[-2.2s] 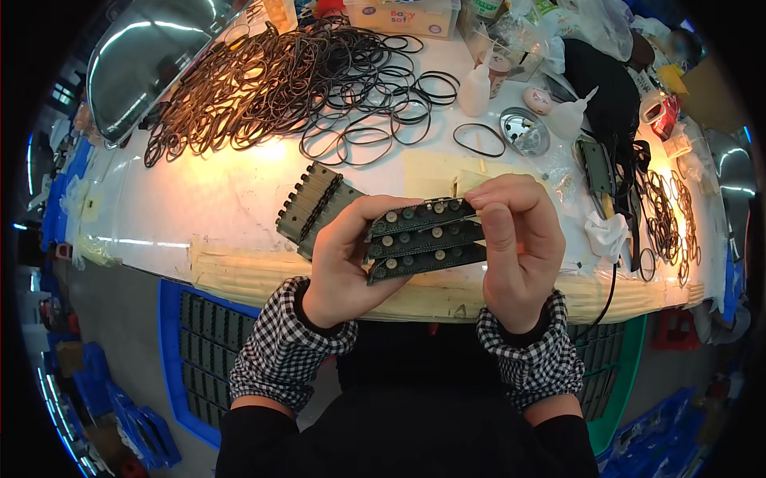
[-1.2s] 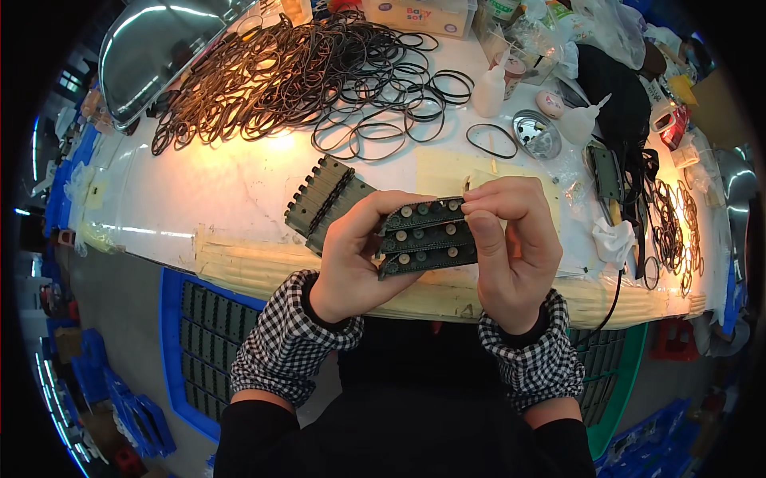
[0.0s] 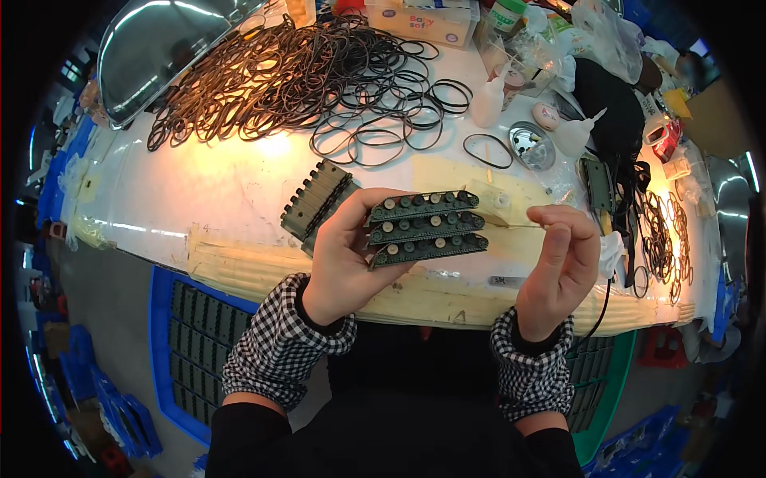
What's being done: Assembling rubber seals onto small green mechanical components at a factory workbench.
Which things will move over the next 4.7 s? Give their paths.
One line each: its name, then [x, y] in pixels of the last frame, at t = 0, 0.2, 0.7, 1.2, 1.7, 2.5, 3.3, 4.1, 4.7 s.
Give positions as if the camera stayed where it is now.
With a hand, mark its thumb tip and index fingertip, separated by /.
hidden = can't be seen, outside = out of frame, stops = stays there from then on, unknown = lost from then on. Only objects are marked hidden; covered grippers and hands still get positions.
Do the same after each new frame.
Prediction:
stack of three green toy tank chassis: [426, 228] [419, 230] [428, 235] [423, 238] [429, 236] [422, 233] [427, 235] [431, 252] [432, 246]
thin glue applicator needle: [522, 226] [523, 196] [479, 216] [445, 223] [527, 192] [449, 241] [508, 198] [446, 210] [506, 200]
left hand: [418, 256]/[410, 196] [411, 255]/[405, 197] [420, 260]/[417, 201] [425, 263]/[419, 203] [422, 264]/[417, 201] [421, 258]/[415, 197] [420, 260]/[417, 199] [427, 273]/[433, 216] [426, 274]/[425, 212]
right hand: [553, 222]/[545, 216] [537, 195]/[546, 197] [496, 215]/[495, 212] [464, 213]/[467, 213] [552, 191]/[551, 191] [461, 233]/[469, 227] [529, 193]/[536, 192] [472, 201]/[466, 200] [521, 195]/[528, 196]

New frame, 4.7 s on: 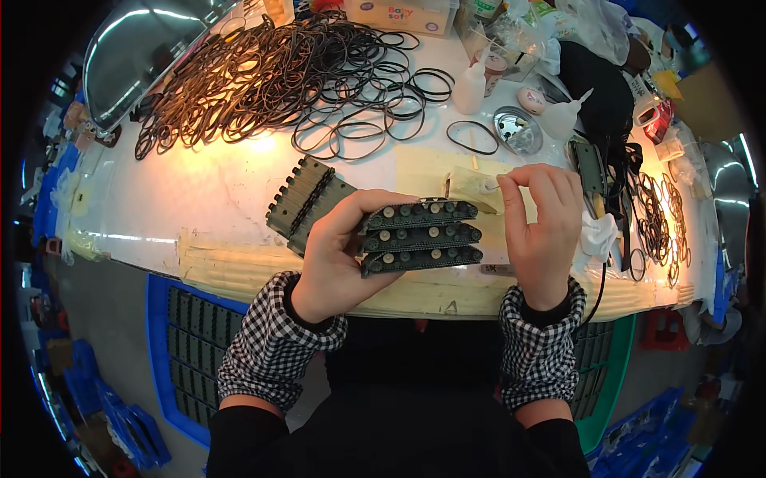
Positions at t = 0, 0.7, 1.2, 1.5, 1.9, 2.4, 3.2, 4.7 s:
stack of three green toy tank chassis: [420, 237] [413, 237] [422, 235] [416, 226] [415, 224] [414, 224] [413, 223] [575, 432]
thin glue applicator needle: [494, 186] [428, 230] [480, 217] [514, 183] [480, 231] [426, 233] [493, 182] hidden
right hand: [510, 181]/[518, 181] [433, 232]/[442, 222] [481, 214]/[489, 206] [528, 183]/[534, 185] [482, 224]/[488, 219] [430, 228]/[438, 222] [504, 184]/[514, 170] [565, 439]/[582, 434]

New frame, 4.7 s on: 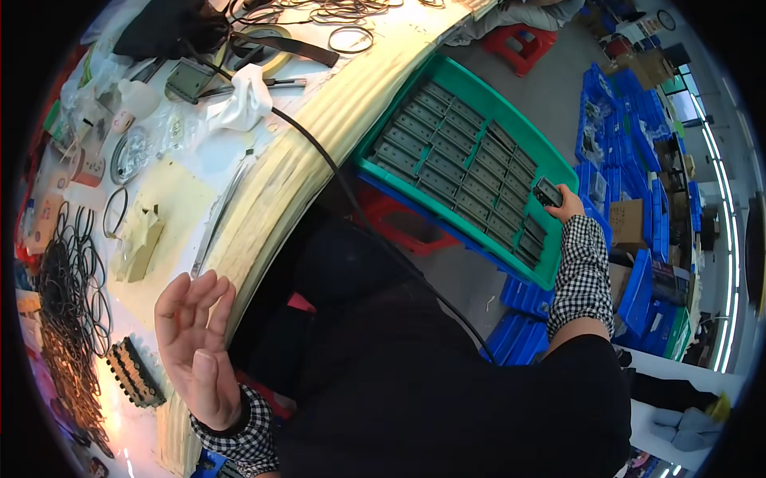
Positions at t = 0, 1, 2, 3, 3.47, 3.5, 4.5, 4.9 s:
single green toy tank chassis: [189, 81] [189, 81] [189, 81] [189, 81] [189, 81] [189, 81] [171, 56] [163, 302]
left hand: [202, 353]/[181, 271] [185, 333]/[171, 270] [178, 335]/[167, 278] [149, 371]/[130, 373] [156, 372]/[139, 371] [155, 372]/[138, 372] [158, 376]/[123, 391] [172, 338]/[127, 287]
right hand: [547, 207]/[555, 187] [548, 212]/[554, 191] [545, 200]/[549, 185] [476, 61]/[466, 54] [300, 45]/[299, 40] [289, 46]/[288, 41] [190, 57]/[201, 30] [176, 265]/[167, 255]

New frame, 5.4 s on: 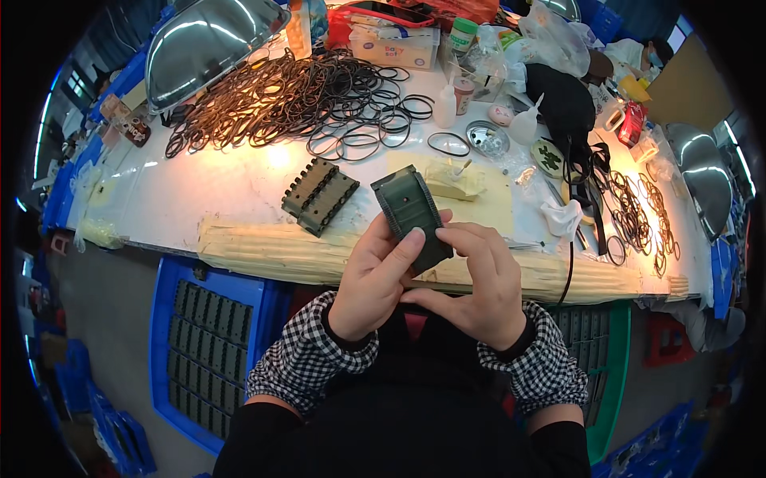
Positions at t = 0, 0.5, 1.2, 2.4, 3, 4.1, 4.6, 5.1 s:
single green toy tank chassis: [412, 217] [413, 233] [409, 245] [420, 230] [429, 244] [408, 239] stops
thin glue applicator needle: [466, 164] [466, 164] [466, 164] [466, 164] [466, 164] [466, 168] [449, 180] [436, 185]
left hand: [416, 234]/[425, 198] [419, 254]/[427, 218] [415, 267]/[422, 234] [423, 243]/[430, 210] [397, 251]/[397, 218] [387, 207]/[415, 220] [392, 208]/[416, 225] [392, 209]/[420, 225]
right hand: [421, 285]/[453, 232] [459, 261]/[468, 243] [440, 265]/[445, 249] [437, 275]/[443, 252] [471, 258]/[466, 233] [476, 171]/[480, 163] [473, 168]/[468, 167] [458, 170]/[446, 174]

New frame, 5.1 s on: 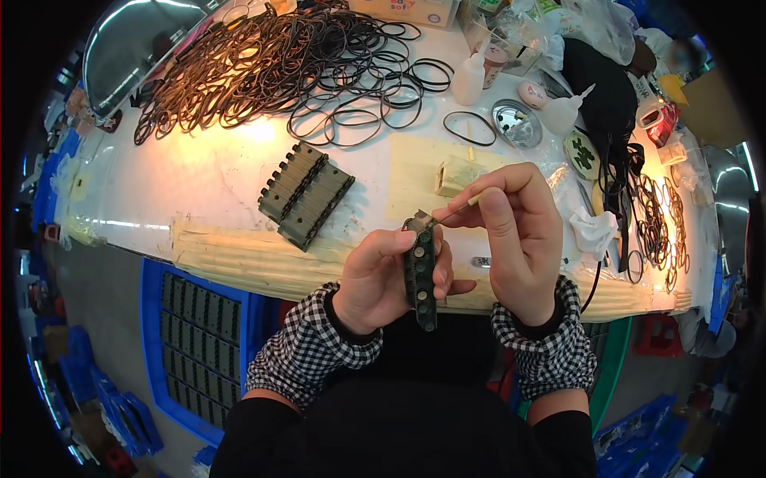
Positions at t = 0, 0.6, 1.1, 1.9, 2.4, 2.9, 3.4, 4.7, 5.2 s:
single green toy tank chassis: [420, 271] [419, 271] [414, 252] [415, 249] [415, 250] [403, 244] [382, 242] [425, 272] [429, 282]
thin glue applicator needle: [461, 208] [467, 209] [505, 171] [478, 224] [476, 224] [509, 171] [490, 166] stops
metal tweezers: [483, 262] [483, 262] [483, 262] [483, 262] [483, 262] [483, 262] [483, 262] [529, 297] [530, 322]
left hand: [398, 226]/[433, 249] [396, 227]/[430, 246] [400, 220]/[433, 226] [415, 256]/[434, 219] [414, 258]/[433, 219] [405, 248]/[413, 216] [394, 248]/[389, 220] [410, 280]/[433, 243] [415, 291]/[444, 256]
right hand: [494, 192]/[475, 191] [499, 192]/[478, 193] [523, 167]/[525, 167] [510, 206]/[492, 200] [514, 203]/[491, 200] [531, 165]/[533, 164] [537, 243]/[539, 225] [481, 296]/[487, 276] [475, 321]/[488, 301]

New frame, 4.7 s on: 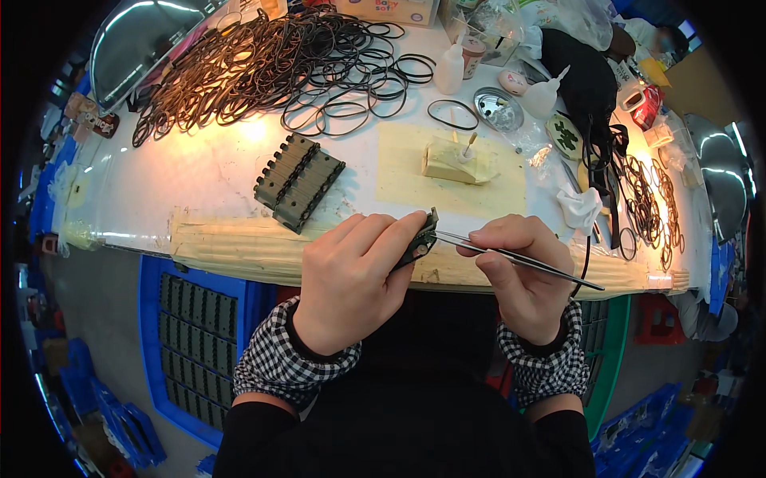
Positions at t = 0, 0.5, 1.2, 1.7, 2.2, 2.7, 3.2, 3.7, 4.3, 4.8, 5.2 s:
single green toy tank chassis: [414, 245] [419, 256] [423, 242] [421, 230] [432, 228] [437, 228] [434, 223] [418, 208] [416, 193] stops
thin glue applicator needle: [470, 142] [470, 142] [470, 142] [470, 142] [470, 142] [470, 142] [470, 142] [470, 142] [479, 157] [453, 173] [451, 173]
metal tweezers: [517, 258] [521, 282] [523, 253] [524, 249] [499, 217] [499, 225] [503, 212] [526, 188] [546, 180] [512, 179] [508, 176]
left hand: [401, 256]/[420, 215] [406, 267]/[431, 228] [411, 251]/[432, 216] [412, 238]/[431, 205] [421, 234]/[432, 207] [415, 232]/[436, 205] [426, 232]/[436, 194] [415, 220]/[423, 177] [417, 203]/[412, 172] unknown
right hand: [470, 260]/[474, 241] [466, 287]/[477, 263] [472, 262]/[477, 241] [482, 250]/[484, 230] [461, 223]/[466, 207] [456, 226]/[466, 216] [455, 219]/[469, 203] [488, 179]/[490, 167] [496, 148]/[497, 143] [473, 153]/[464, 158] [472, 154]/[465, 158]

